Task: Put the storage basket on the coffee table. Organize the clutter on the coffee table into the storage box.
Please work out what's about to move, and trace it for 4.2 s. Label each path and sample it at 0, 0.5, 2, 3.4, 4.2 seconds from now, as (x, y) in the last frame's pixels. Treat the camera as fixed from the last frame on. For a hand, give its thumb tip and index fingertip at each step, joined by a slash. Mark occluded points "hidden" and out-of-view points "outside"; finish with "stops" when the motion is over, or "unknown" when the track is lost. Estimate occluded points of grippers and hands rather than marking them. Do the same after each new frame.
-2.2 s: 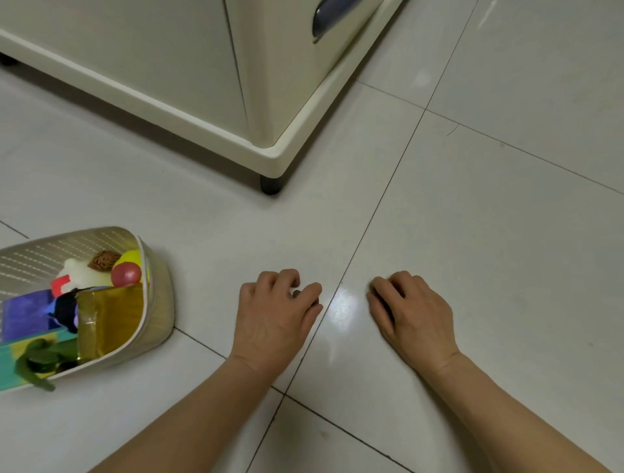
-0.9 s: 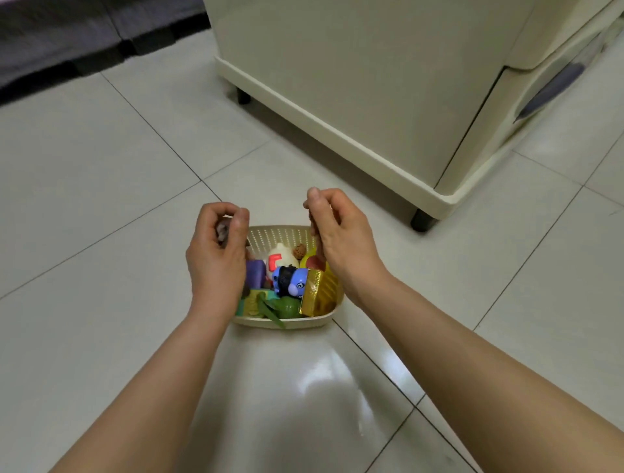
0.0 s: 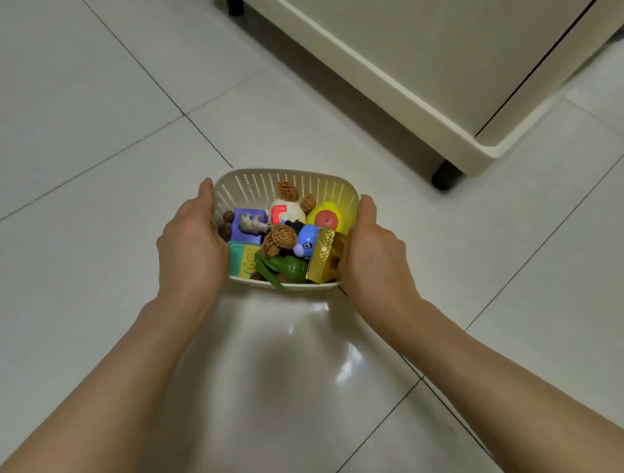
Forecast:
handful of nut shells with a gray toy: (244, 225) (232, 211) hidden hidden hidden
left hand: (203, 229)/(203, 176) (206, 238)/(186, 151) unknown
right hand: (353, 238)/(359, 198) (368, 239)/(376, 198) unknown

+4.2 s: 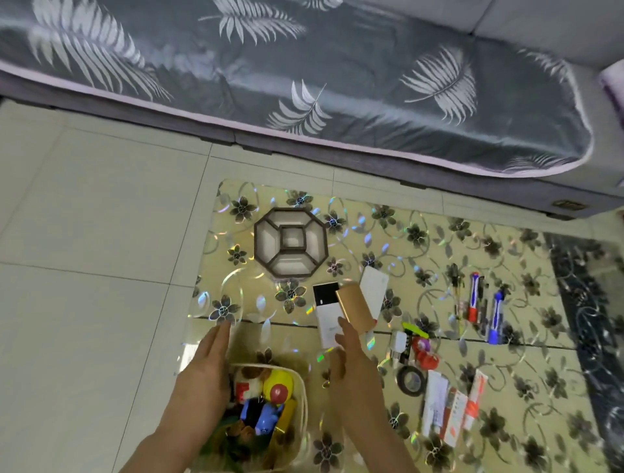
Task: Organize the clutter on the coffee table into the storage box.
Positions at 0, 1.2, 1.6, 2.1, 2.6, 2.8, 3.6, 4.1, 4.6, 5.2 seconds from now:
octagonal storage box: (291, 242) (395, 249) (442, 283) stops
gold power bank: (356, 307) (356, 307) (356, 307) (356, 307) (353, 300) (351, 300) (428, 305) (450, 258) (442, 267) (453, 268)
white power bank: (373, 290) (373, 290) (373, 290) (373, 290) (373, 290) (373, 290) (393, 279) (445, 227) (470, 243) (447, 254)
left hand: (218, 373)/(227, 318) (369, 258)/(371, 240) (423, 285)/(417, 271) (411, 322)/(414, 304) (342, 317)/(343, 292) (340, 313)/(341, 288) (390, 273)/(384, 277) (442, 227)/(443, 218) (468, 239)/(471, 230) (416, 260)/(426, 239)
right hand: (335, 350)/(338, 315) (425, 269)/(427, 252) (469, 303)/(463, 289) (481, 313)/(484, 297) (349, 317)/(369, 290) (350, 311)/(368, 294) (436, 303)/(443, 310) (466, 264)/(464, 256) (461, 274)/(458, 268) (471, 279)/(473, 264)

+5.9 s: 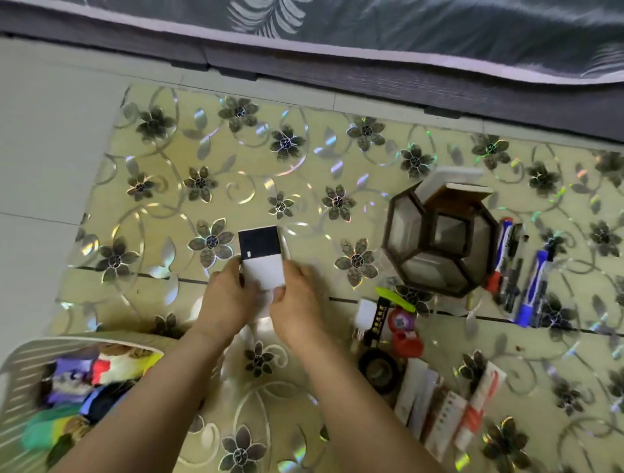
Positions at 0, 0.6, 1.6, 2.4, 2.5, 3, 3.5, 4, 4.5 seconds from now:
black and white power bank: (262, 265) (414, 179) (402, 214) stops
neon green clip: (396, 298) (396, 298) (396, 298) (396, 298) (394, 303) (426, 275) (402, 267) stops
round red and purple stamp: (402, 321) (402, 321) (402, 321) (404, 324) (404, 323) (509, 305) (467, 283) (465, 290) (465, 290)
small red plastic piece: (408, 345) (408, 345) (408, 345) (408, 345) (408, 345) (408, 345) (408, 345) (406, 334) (474, 293)
black stick with yellow lettering: (377, 321) (377, 321) (377, 321) (377, 321) (377, 321) (377, 321) (377, 321) (392, 307) (413, 288)
left hand: (266, 278)/(256, 268) (406, 216)/(392, 182) (412, 239)/(397, 225) (383, 309)/(389, 294) (382, 312)/(386, 300) (422, 284)/(424, 273) (386, 290)/(395, 283) (383, 330)/(382, 302) (422, 296)/(427, 271)
right hand: (282, 289)/(281, 262) (444, 167)/(432, 125) (436, 213)/(411, 168) (393, 328)/(412, 308) (397, 326)/(411, 307) (478, 301)/(511, 296) (447, 284)/(460, 279) (395, 344)/(408, 327) (458, 305)/(479, 304)

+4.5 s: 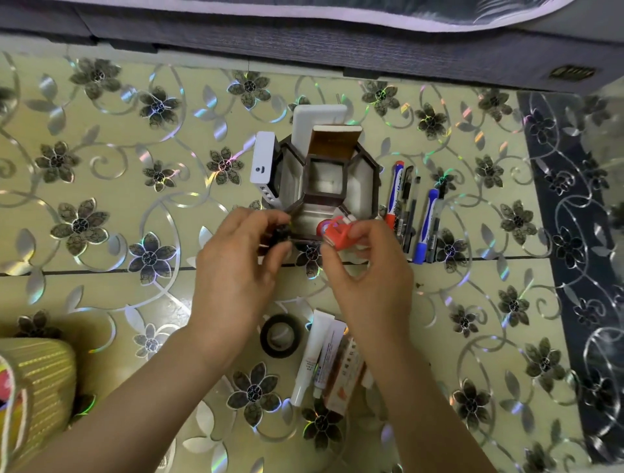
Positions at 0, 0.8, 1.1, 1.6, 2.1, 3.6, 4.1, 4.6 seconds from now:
small red plastic piece: (338, 231) (305, 223) (305, 223) (305, 223) (305, 223) (305, 223) hidden hidden
black stick with yellow lettering: (277, 235) (342, 230) (337, 232) (337, 232) hidden hidden hidden hidden
white charger plug: (256, 281) (256, 281) (252, 281) (281, 248) hidden (301, 215) stops
black tape roll: (280, 335) (280, 335) (280, 335) (295, 300) (352, 208) (330, 219) stops
white ointment tube: (311, 356) (311, 356) (311, 356) (311, 356) (311, 356) (310, 321) (386, 155) (377, 170)
white and green ointment tube: (329, 357) (329, 357) (329, 357) (329, 357) (329, 357) hidden hidden (425, 191)
left hand: (288, 242)/(288, 215) (330, 238)/(349, 215) (251, 292)/(254, 267) (271, 261)/(269, 239) (293, 231)/(303, 218) (311, 339)/(301, 302) (394, 177)/(372, 145) (360, 158)/(357, 158)
right hand: (325, 245)/(342, 241) (361, 244)/(353, 217) (310, 300)/(302, 285) (275, 313)/(292, 277) (333, 213)/(362, 182) (326, 361)/(337, 337) (328, 352)/(342, 318) (449, 186)/(446, 158)

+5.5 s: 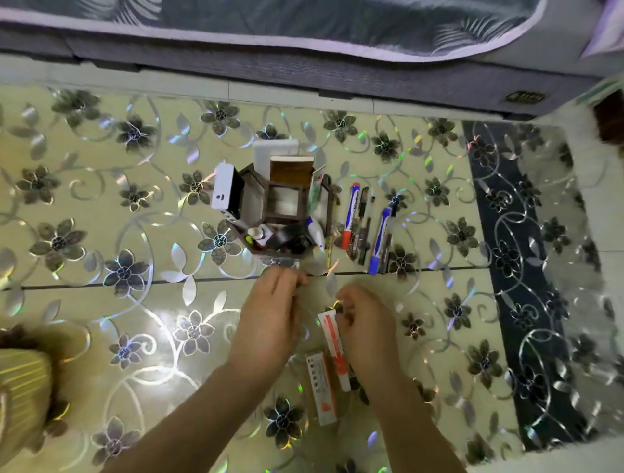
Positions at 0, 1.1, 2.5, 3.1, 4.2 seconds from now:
small white and orange medicine box: (321, 388) (320, 176) hidden (312, 198) (312, 198)
red and white ointment tube: (334, 349) (345, 186) hidden (326, 187) (326, 187)
red-capped marker: (350, 216) (350, 216) (350, 216) (359, 196) (273, 174)
blue marker: (379, 241) hidden (391, 212) (369, 220) (291, 188)
left hand: (290, 305)/(306, 286) (322, 170)/(316, 142) (344, 184)/(342, 179) (357, 226)/(356, 205) (270, 185)/(272, 147)
right hand: (342, 315)/(334, 298) (339, 190)/(332, 185) (387, 236)/(379, 221) (379, 227)/(383, 216) (305, 183)/(307, 170)

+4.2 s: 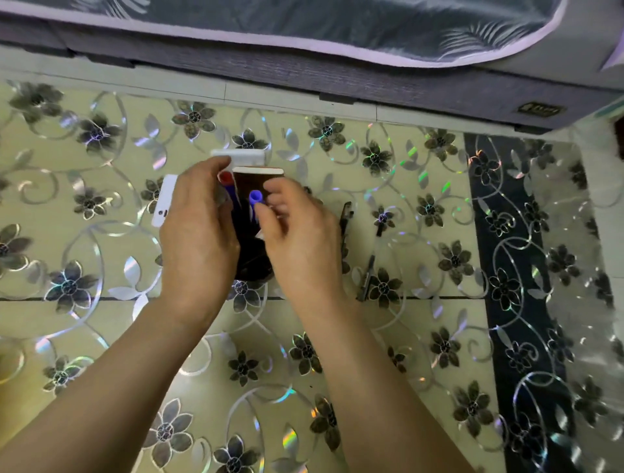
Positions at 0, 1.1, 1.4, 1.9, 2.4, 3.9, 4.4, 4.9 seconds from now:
blue marker: (255, 205) (248, 189) stops
black gel pen: (344, 222) (359, 222) (174, 169) (228, 182) (262, 190) stops
translucent pen with black cap: (371, 263) (381, 241) (391, 207) (262, 168) (255, 199) (255, 199) hidden hidden
translucent pen with black cap: (358, 254) (358, 254) (358, 254) (358, 254) hidden (370, 243) (361, 162) (266, 169)
yellow pencil: (319, 256) (319, 256) (319, 256) hidden hidden hidden (209, 172) (240, 192)
left hand: (218, 204)/(223, 160) (347, 259)/(346, 243) (232, 200)/(240, 192) (244, 211)/(240, 201) (237, 230)/(236, 207) (328, 265)/(335, 233) (219, 170)/(222, 163) (248, 214)/(262, 181)
right hand: (263, 203)/(266, 188) (372, 267)/(377, 253) (377, 207)/(371, 212) (253, 171)/(260, 174) (300, 215)/(298, 198) (363, 262)/(371, 239) (345, 172)/(338, 167) (262, 180)/(261, 185)

